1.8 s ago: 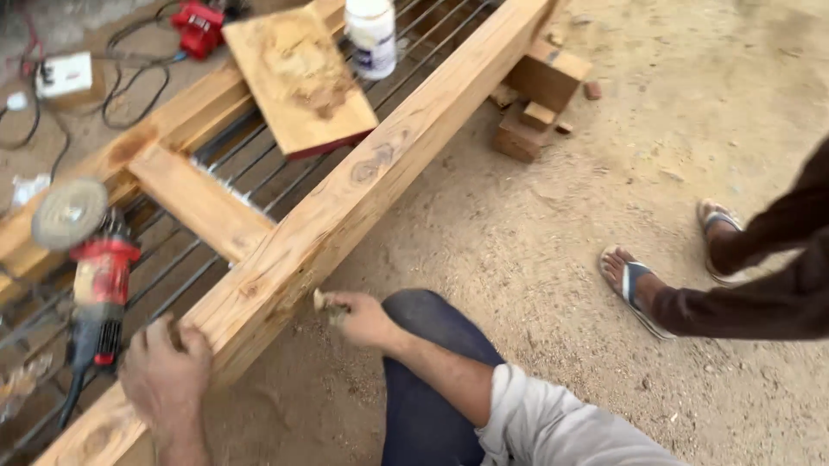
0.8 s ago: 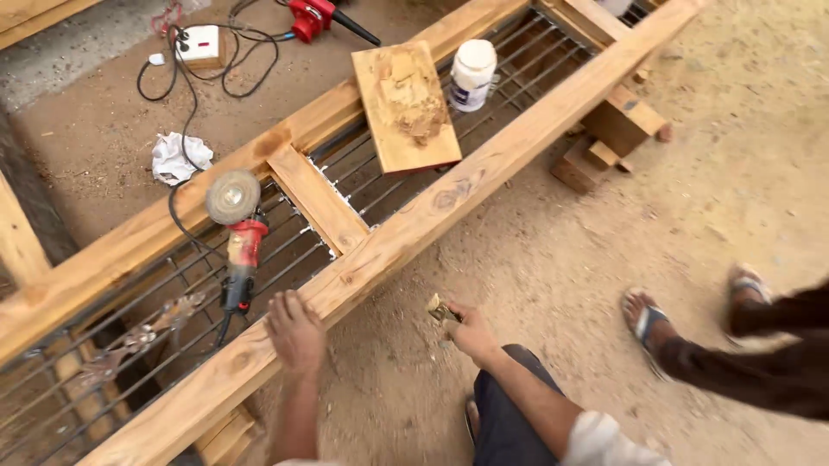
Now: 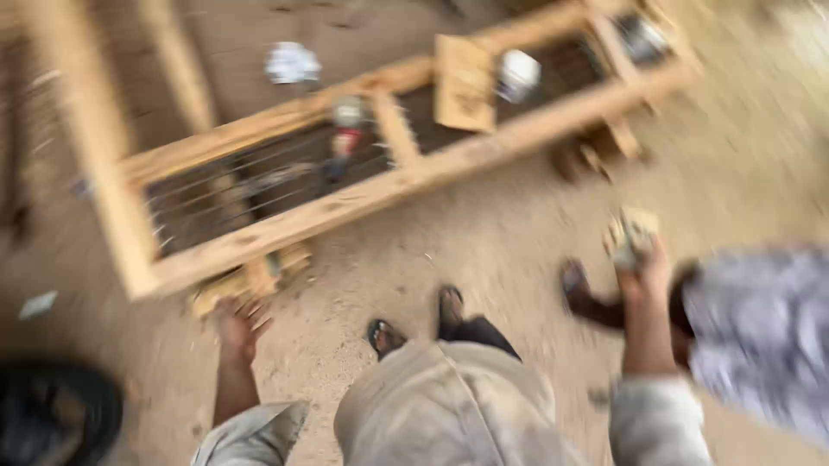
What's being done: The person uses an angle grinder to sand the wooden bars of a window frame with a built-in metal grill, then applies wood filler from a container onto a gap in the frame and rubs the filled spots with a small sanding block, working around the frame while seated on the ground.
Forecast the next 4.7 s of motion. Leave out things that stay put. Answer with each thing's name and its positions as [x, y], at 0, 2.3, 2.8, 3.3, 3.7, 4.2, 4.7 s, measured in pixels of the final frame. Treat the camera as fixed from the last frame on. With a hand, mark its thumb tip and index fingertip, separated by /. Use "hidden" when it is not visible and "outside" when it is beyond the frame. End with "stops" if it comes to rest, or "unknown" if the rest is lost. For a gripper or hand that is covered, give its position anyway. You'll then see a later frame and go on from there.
metal putty scraper with wood filler: [630, 238] [483, 70] [482, 73] [530, 104] [596, 138] [638, 201] [589, 177]
right hand: [633, 240]/[625, 223] [481, 82]/[479, 68] [481, 81]/[474, 71] [533, 107]/[530, 93] [602, 139]/[602, 131] [641, 201]/[636, 188] [593, 174]/[582, 160]

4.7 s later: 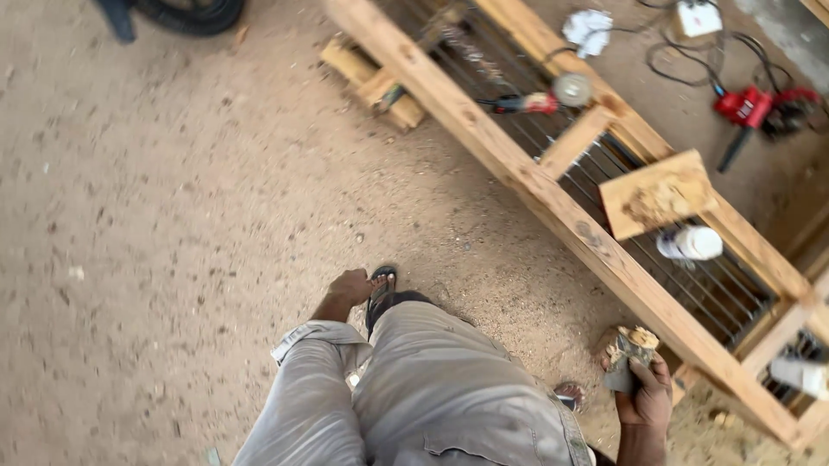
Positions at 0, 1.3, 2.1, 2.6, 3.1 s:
metal putty scraper with wood filler: [628, 359] [559, 378] [522, 433] outside [450, 433]
left hand: [379, 279]/[366, 281] [306, 345]/[302, 347] [312, 297]/[309, 292] unknown
right hand: [634, 362]/[645, 344] [564, 382]/[569, 366] [526, 434]/[535, 422] outside [451, 435]/[465, 419]

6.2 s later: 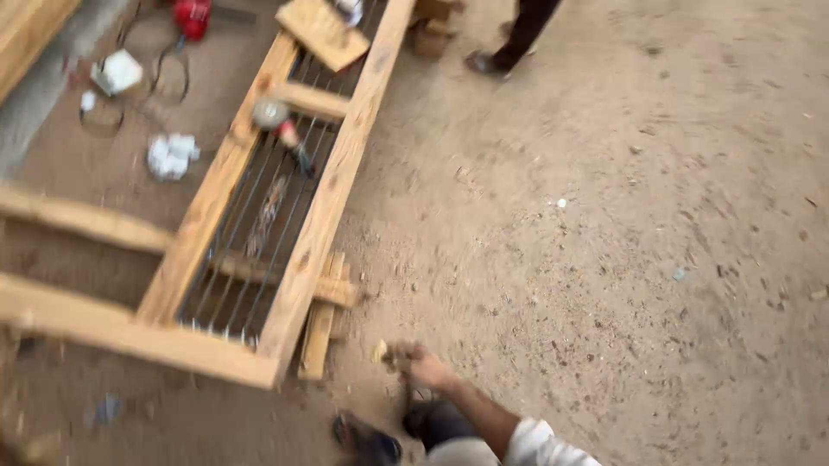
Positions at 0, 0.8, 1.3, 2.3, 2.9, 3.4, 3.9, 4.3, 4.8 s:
metal putty scraper with wood filler: [391, 357] [349, 337] [327, 311] [321, 309] [319, 344] [313, 358] [311, 349] [309, 355] [306, 348]
left hand: [307, 438]/[299, 439] [275, 364]/[247, 376] [268, 349]/[241, 365] [267, 343]/[242, 356] stops
right hand: [398, 357]/[388, 347] [354, 339]/[347, 325] [328, 320]/[321, 310] [325, 315]/[320, 308] [322, 350]/[320, 335] [318, 369]/[309, 356] [314, 355]/[308, 346] [312, 358]/[306, 350] [312, 359]/[303, 352]

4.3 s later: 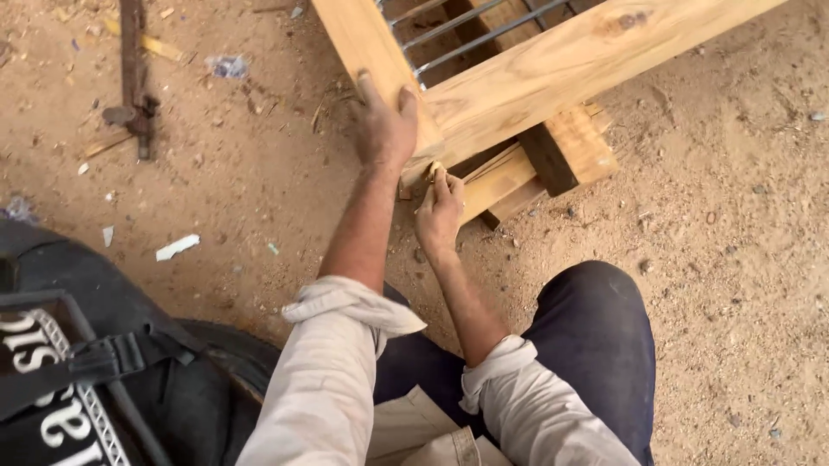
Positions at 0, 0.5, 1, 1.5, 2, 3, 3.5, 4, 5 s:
metal putty scraper with wood filler: [435, 175] [443, 156] [433, 177] [425, 165] [439, 151] [428, 151] [422, 181] [420, 167] [414, 173]
left hand: [402, 89]/[356, 74] [407, 88]/[361, 70] [411, 85]/[362, 68] [414, 84]/[365, 65] [407, 82]/[360, 64] [406, 77]/[357, 59] [411, 73]/[363, 53] stops
right hand: [435, 181]/[436, 166] [435, 182]/[438, 155] [438, 196]/[442, 168] [421, 177]/[422, 165] [429, 163]/[438, 144] [412, 176]/[422, 149] [424, 187]/[426, 165] [419, 178]/[423, 160] [410, 194]/[414, 164]

